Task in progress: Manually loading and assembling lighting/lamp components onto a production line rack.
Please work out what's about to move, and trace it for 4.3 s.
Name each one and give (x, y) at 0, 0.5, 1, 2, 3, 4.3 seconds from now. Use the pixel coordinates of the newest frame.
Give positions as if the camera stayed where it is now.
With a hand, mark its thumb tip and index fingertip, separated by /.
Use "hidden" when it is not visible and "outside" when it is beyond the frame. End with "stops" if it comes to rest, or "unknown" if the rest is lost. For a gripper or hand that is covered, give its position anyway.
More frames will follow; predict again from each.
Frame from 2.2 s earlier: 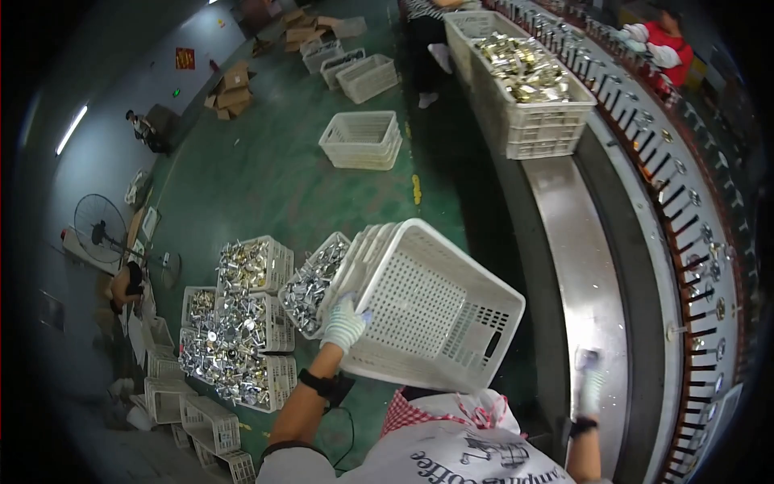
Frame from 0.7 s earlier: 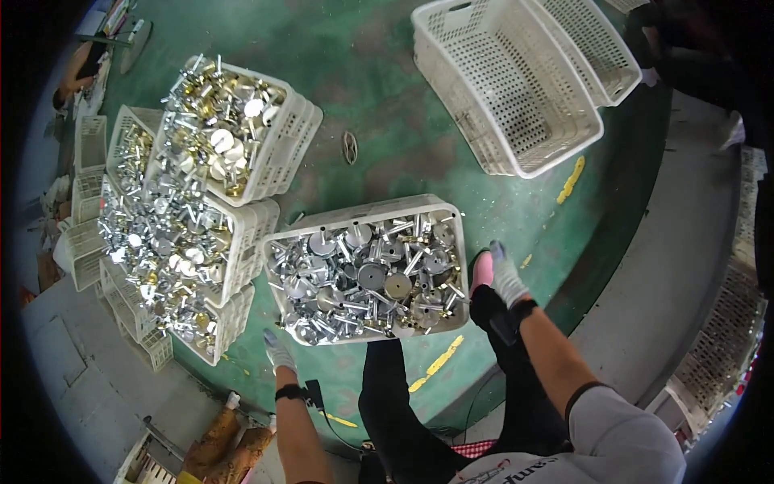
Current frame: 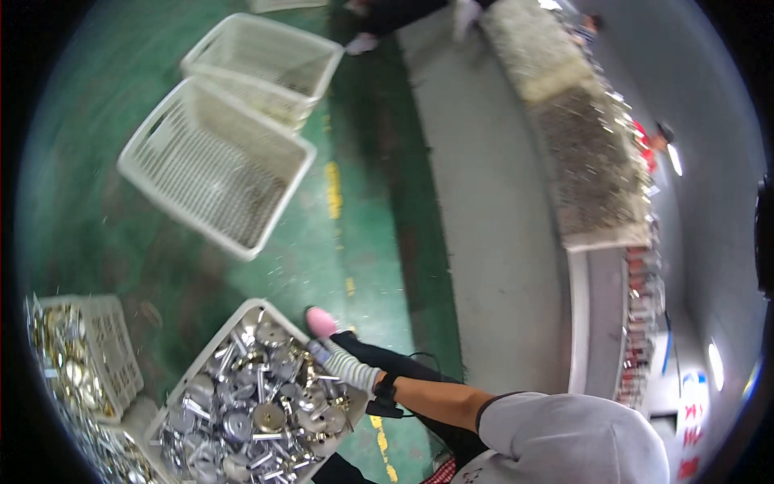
white crate of silver lamp parts: (252, 405) outside (625, 445) (604, 463) hidden hidden
white crate of gold and silver lamp parts: (79, 357) (79, 357) (79, 357) (79, 357) (79, 357) (74, 398)
right hand: (308, 347)/(310, 353) (541, 437)/(507, 430) (598, 476)/(591, 470) (622, 450)/(612, 443) (86, 410)/(92, 401) (132, 420)/(133, 417)

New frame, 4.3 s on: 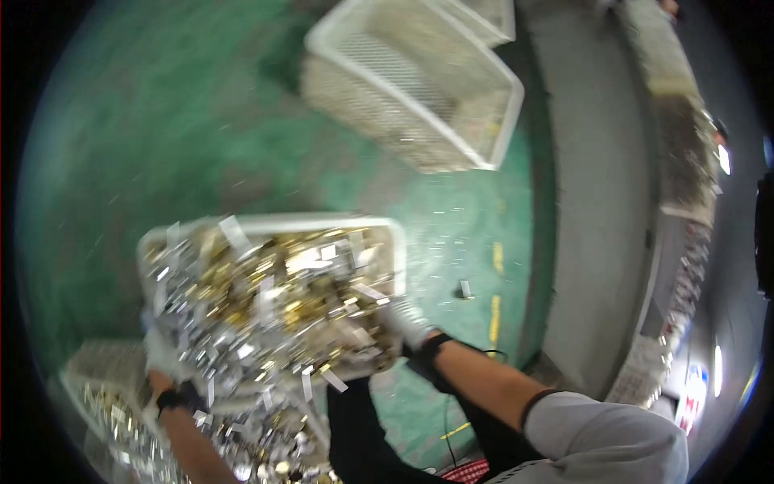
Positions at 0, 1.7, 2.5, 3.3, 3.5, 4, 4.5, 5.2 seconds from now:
white crate of gold and silver lamp parts: (273, 302) (719, 329) (682, 288) (690, 287) stops
left hand: (188, 345)/(173, 317) (733, 234)/(723, 236) (692, 191)/(681, 186) (715, 338)/(715, 332) (706, 346)/(708, 337) (698, 343)/(699, 339) (703, 333)/(704, 331) (711, 318)/(713, 313)
right hand: (367, 308)/(364, 305) (688, 390)/(687, 384) (679, 345)/(677, 342) (683, 378)/(679, 372) (682, 382)/(680, 376) (680, 380)/(677, 374) (679, 377)/(672, 373) (677, 376)/(667, 374)

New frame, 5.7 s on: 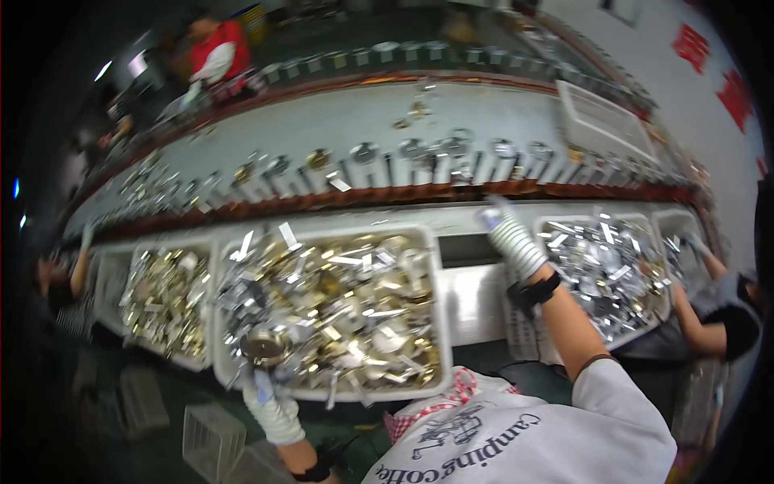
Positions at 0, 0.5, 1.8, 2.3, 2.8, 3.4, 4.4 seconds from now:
gold stemmed lamp base: (262, 347) (188, 357) hidden hidden hidden hidden hidden
gold stemmed lamp base: (489, 218) hidden (397, 235) (383, 249) (387, 247) (396, 247) (522, 172)
bunch of silver and gold lamp bases: hidden hidden hidden hidden (305, 393) (277, 386) (350, 392)
left hand: (255, 379)/(251, 366) (200, 366)/(197, 364) (190, 365)/(179, 360) (208, 368)/(200, 366) (318, 403)/(306, 399) (292, 403)/(282, 397) (369, 408)/(352, 392)
right hand: (474, 220)/(479, 207) (482, 215)/(485, 201) (391, 257)/(388, 237) (385, 261)/(382, 246) (387, 261)/(386, 251) (387, 269)/(386, 249) (497, 167)/(497, 167)

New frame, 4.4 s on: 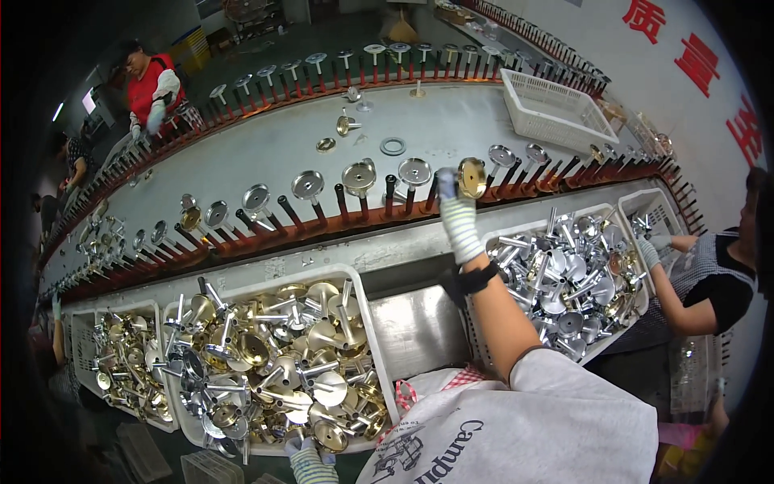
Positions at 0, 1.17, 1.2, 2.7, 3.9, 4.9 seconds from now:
gold stemmed lamp base: (472, 178) (340, 184) stops
bunch of silver and gold lamp bases: (310, 436) (270, 284) (274, 285) (276, 291) (260, 292) (243, 291)
gold stemmed lamp base: hidden (296, 305) (297, 305) (377, 161) (113, 266) (113, 266)
gold stemmed lamp base: hidden hidden hidden hidden (448, 160) (360, 173)
left hand: (331, 451)/(311, 436) (260, 298)/(278, 290) (261, 296)/(281, 290) (261, 302)/(285, 293) (252, 312)/(270, 300) (241, 309)/(259, 292)
right hand: (442, 175)/(443, 174) (350, 321)/(337, 304) (350, 324)/(337, 308) (396, 169)/(397, 165) (446, 172)/(443, 165) (339, 311)/(328, 306)

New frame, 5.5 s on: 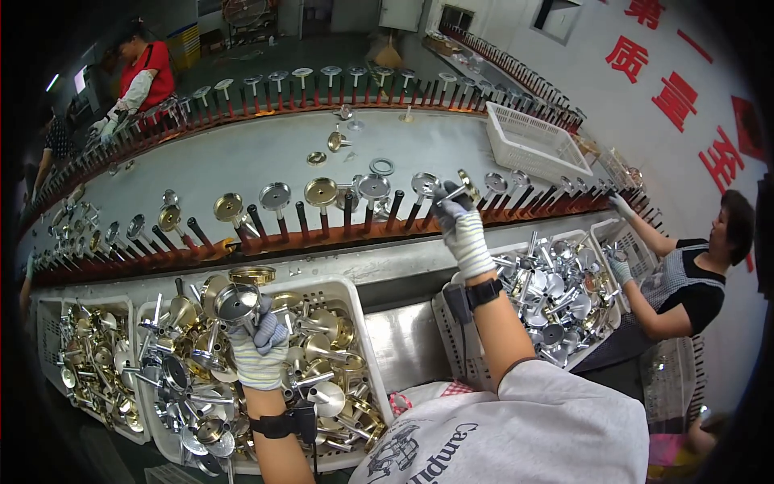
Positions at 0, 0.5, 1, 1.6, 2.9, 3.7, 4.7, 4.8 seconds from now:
gold stemmed lamp base: (466, 186) (428, 188) (118, 232) stops
gold stemmed lamp base: hidden hidden (314, 349) (491, 181) (210, 211) stops
gold stemmed lamp base: hidden hidden hidden hidden (290, 303) (290, 301) (366, 186) (366, 186)
right hand: (445, 201)/(448, 187) (419, 206)/(426, 205) (332, 366)/(325, 349) (470, 182)/(475, 175) (317, 324)/(308, 304) (311, 299)/(312, 294) (361, 204)/(368, 200) (359, 212)/(367, 205)

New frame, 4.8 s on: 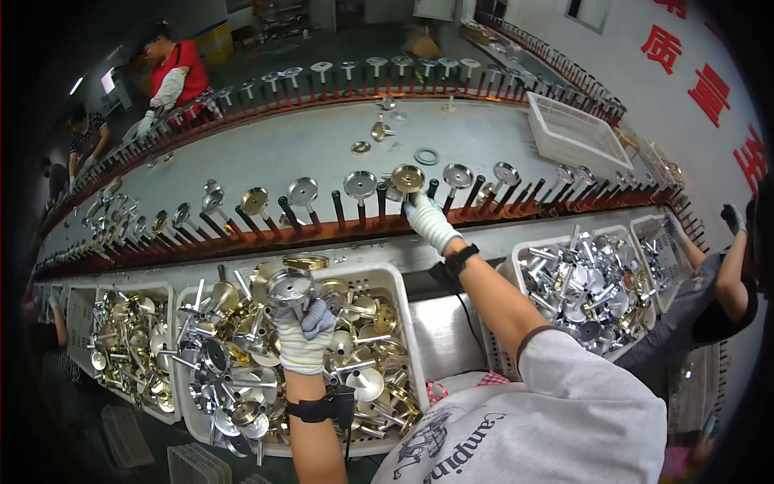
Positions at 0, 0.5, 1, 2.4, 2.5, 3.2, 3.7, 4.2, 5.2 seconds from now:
bunch of silver and gold lamp bases: (287, 283) (308, 310) (316, 306) (281, 290) (282, 289) (281, 289) (280, 284) (281, 283) (300, 268)
gold stemmed lamp base: (408, 178) (213, 208) (213, 208) (213, 208) (213, 208) (213, 208) (213, 208) hidden hidden
gold stemmed lamp base: hidden (338, 282) (487, 162) (357, 187) stops
silver stemmed lamp base: hidden hidden hidden (494, 160) (510, 161) (433, 177) (395, 179) stops
gold stemmed lamp base: hidden hidden hidden hidden hidden hidden (332, 294) (365, 265) (418, 168)
left hand: (282, 299)/(300, 285) (306, 303)/(313, 296) (296, 296)/(313, 291) (282, 312)/(287, 299) (282, 310)/(291, 298) (278, 307)/(285, 302) (271, 302)/(285, 297) (273, 299)/(286, 295) (284, 282)/(298, 276)
right hand: (401, 203)/(408, 196) (346, 305)/(329, 279) (475, 173)/(479, 162) (490, 184)/(489, 164) (505, 177)/(505, 159) (428, 206)/(421, 183) (346, 326)/(333, 307) (385, 285)/(379, 280) (414, 186)/(414, 175)

